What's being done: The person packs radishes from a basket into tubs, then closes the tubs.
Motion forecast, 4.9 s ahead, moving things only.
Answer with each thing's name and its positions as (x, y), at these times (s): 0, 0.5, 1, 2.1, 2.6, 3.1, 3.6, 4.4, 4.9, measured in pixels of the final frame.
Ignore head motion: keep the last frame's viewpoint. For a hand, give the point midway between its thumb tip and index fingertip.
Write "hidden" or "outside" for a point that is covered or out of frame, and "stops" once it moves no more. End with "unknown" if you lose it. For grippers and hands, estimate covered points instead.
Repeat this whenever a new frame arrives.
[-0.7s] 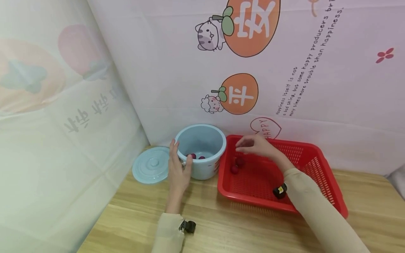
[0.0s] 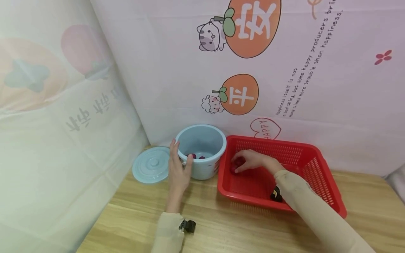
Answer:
pair of small red radishes: (237, 164) (236, 166) (236, 167) (238, 134) (223, 136) (206, 143) (204, 146) (203, 146) (200, 154)
right hand: (237, 168) (237, 170) (239, 171) (242, 136) (227, 137) (210, 145) (207, 147) stops

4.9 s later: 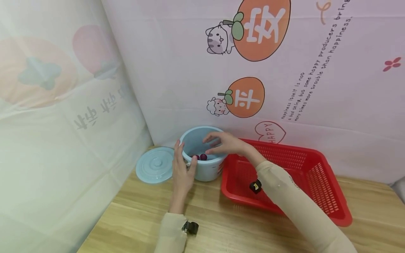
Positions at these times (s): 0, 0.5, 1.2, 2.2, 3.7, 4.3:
light blue round lid: (156, 164) (156, 164) (156, 164) (156, 164) (159, 165) (153, 180)
left hand: (193, 150) (194, 150) (194, 149) (188, 149) (152, 163) (147, 180)
right hand: (209, 148) (212, 146) (219, 162) (191, 176) (168, 162) (167, 175)

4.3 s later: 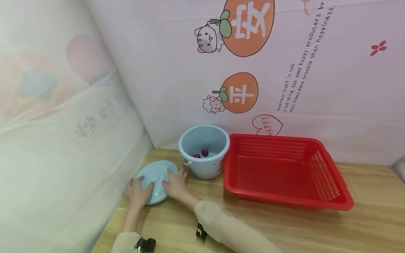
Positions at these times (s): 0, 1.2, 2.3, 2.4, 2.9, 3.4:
light blue round lid: (156, 181) (167, 198) (197, 142) (198, 141) (205, 140) (206, 139)
left hand: (151, 181) (161, 199) (193, 142) (194, 141) (202, 140) (202, 138)
right hand: (169, 175) (185, 194) (213, 141) (213, 140) (220, 139) (219, 139)

